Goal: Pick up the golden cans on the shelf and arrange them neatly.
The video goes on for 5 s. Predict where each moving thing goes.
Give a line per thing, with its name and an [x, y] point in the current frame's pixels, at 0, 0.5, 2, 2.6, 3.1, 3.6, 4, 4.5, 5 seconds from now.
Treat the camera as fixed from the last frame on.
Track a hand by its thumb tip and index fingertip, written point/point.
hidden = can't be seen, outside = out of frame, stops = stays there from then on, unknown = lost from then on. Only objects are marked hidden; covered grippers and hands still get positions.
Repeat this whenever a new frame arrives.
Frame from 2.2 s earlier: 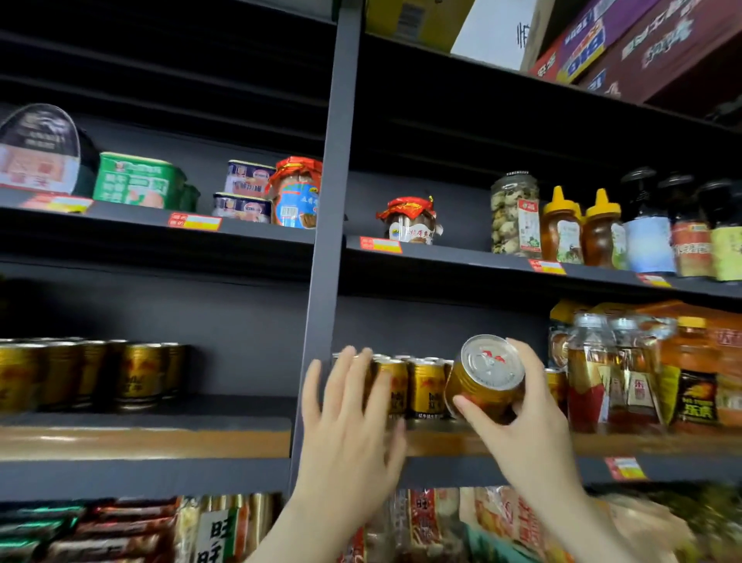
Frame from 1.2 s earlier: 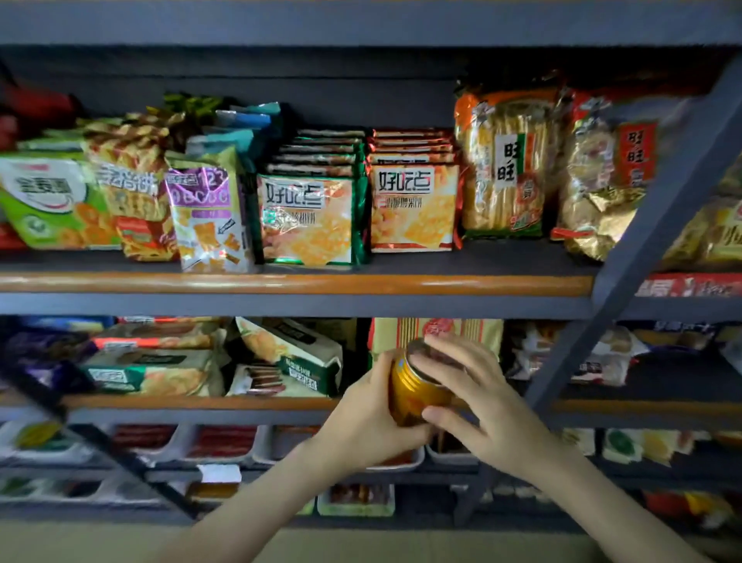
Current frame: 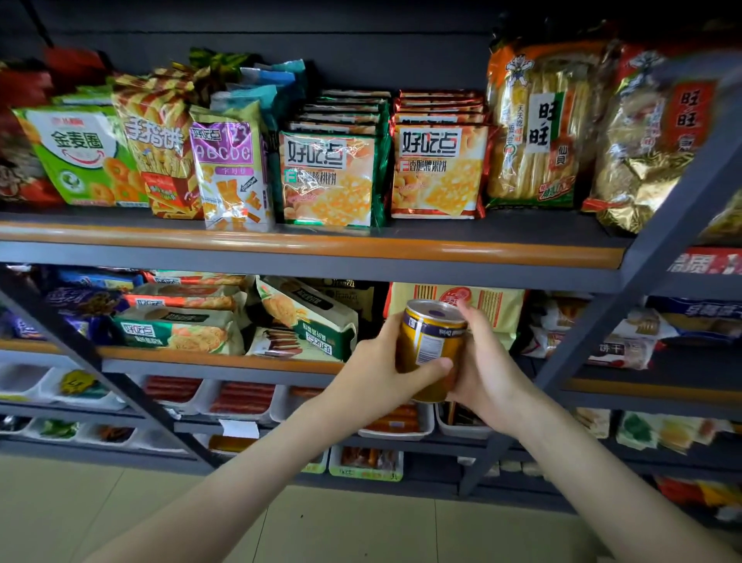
golden Red Bull can: [431, 351] [456, 346] outside outside outside outside stops
left hand: [450, 361]/[423, 317] [467, 376]/[442, 314] outside outside outside outside outside outside outside
right hand: [451, 300]/[411, 314] [431, 347]/[446, 309] outside outside outside outside outside outside unknown

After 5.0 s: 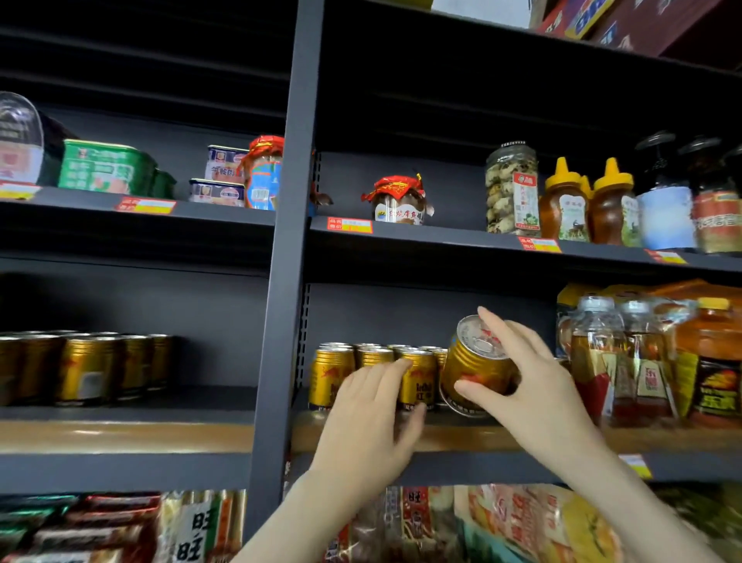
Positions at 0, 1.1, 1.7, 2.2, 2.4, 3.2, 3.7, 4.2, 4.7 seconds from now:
golden Red Bull can: [478, 367] outside outside outside outside outside outside [10, 371] [21, 371]
right hand: [455, 380]/[477, 300] outside unknown

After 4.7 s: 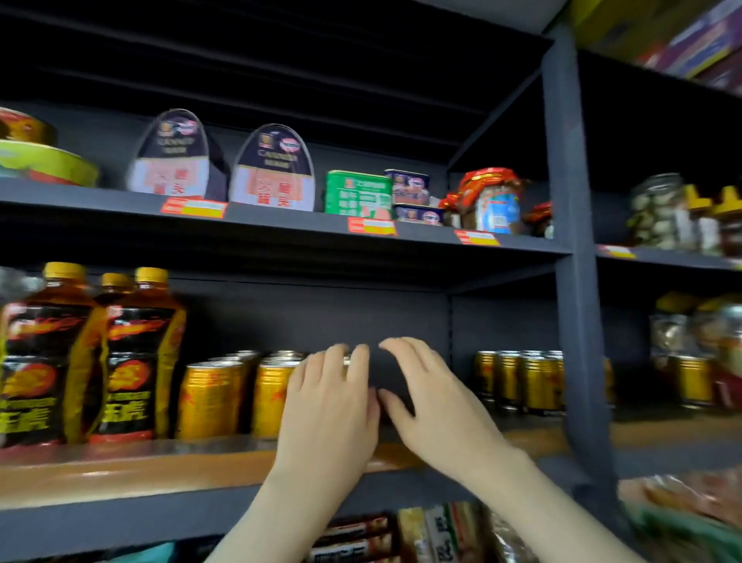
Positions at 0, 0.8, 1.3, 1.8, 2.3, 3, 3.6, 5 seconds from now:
golden Red Bull can: hidden [611, 383] [599, 380] [681, 357] outside outside outside [536, 535]
left hand: [367, 411]/[359, 367] [627, 391]/[588, 375] [595, 375]/[573, 363] [640, 393]/[605, 358] outside outside outside [470, 537]/[431, 480]
right hand: [377, 383]/[375, 327] [606, 378]/[602, 325] [592, 383]/[579, 350] [669, 359]/[670, 310] outside outside unknown

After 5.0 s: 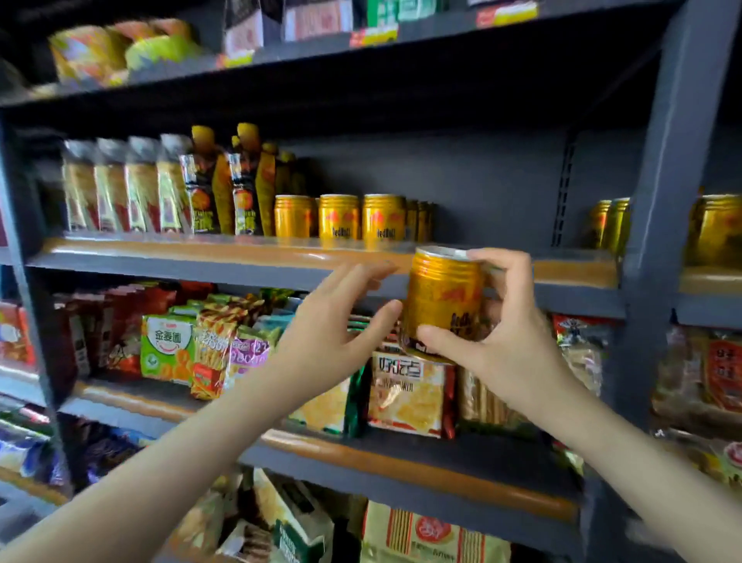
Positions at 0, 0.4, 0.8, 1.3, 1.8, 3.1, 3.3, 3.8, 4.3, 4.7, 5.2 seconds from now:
golden Red Bull can: [443, 304] [421, 177] [429, 215] [429, 230] [466, 230] [457, 226] stops
golden Red Bull can: hidden hidden hidden hidden hidden hidden hidden [671, 223] [661, 226] outside [581, 452]
left hand: [397, 301]/[396, 270] [370, 206]/[371, 177] [387, 222]/[400, 200] [388, 211]/[410, 187] [405, 193]/[423, 188] [477, 167]/[486, 136] [578, 190]/[578, 154] [698, 182]/[693, 108] [689, 192]/[679, 119] [741, 224]/[734, 140] [609, 506]/[545, 394]
right hand: [414, 336]/[462, 258] [398, 192]/[448, 142] [407, 224]/[440, 185] [420, 241]/[403, 190] [456, 236]/[446, 198] [477, 182]/[469, 161] [595, 177]/[580, 158] [633, 226]/[651, 167] [661, 229]/[673, 169] outside [550, 492]/[593, 431]

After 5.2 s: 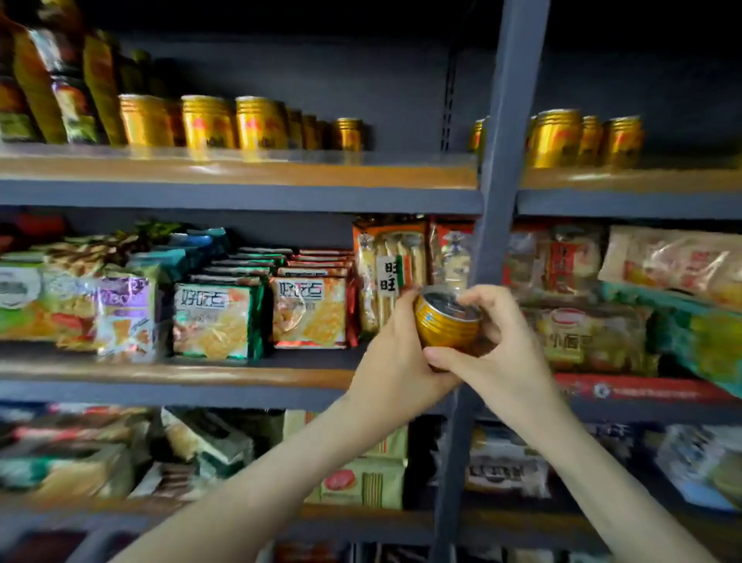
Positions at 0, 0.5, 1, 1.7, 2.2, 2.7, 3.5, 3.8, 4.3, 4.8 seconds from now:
golden Red Bull can: [448, 325] [271, 456] [255, 506] [269, 489] [267, 513] [274, 416] [260, 146] [316, 74] [333, 130] [339, 138]
left hand: [467, 363]/[423, 285] [275, 495]/[270, 426] [272, 534]/[263, 486] [253, 516]/[257, 506] [263, 497]/[257, 493] [271, 432]/[272, 399] [245, 118]/[252, 108] [279, 113]/[284, 92] [289, 112]/[304, 86] [286, 117]/[292, 105]
right hand: [421, 358]/[453, 302] [230, 484]/[263, 422] [244, 516]/[237, 475] [260, 487]/[282, 468] [246, 542]/[262, 469] [256, 446]/[276, 385] [262, 161]/[282, 106] [308, 76]/[331, 32] [318, 136]/[332, 108] [334, 163]/[341, 120]

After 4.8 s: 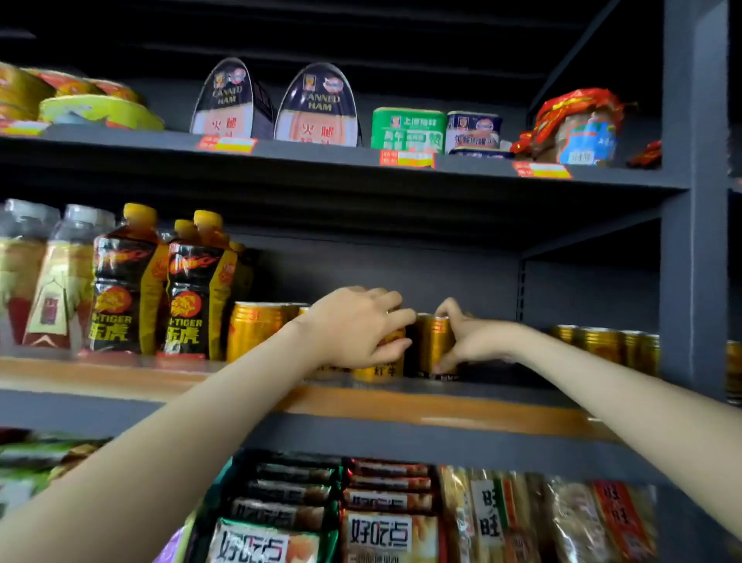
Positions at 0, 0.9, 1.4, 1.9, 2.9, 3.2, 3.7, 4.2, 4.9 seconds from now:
golden Red Bull can: hidden hidden hidden hidden [672, 368] [684, 365] outside outside outside
left hand: [411, 337]/[405, 319] [410, 333]/[403, 315] [412, 334]/[405, 314] [459, 302]/[454, 280] [725, 342]/[685, 318] [733, 344]/[693, 322] outside outside outside
right hand: [432, 371]/[436, 325] [417, 363]/[418, 320] [425, 362]/[411, 306] [467, 296]/[457, 271] [653, 367]/[637, 306] [669, 358]/[657, 316] outside unknown

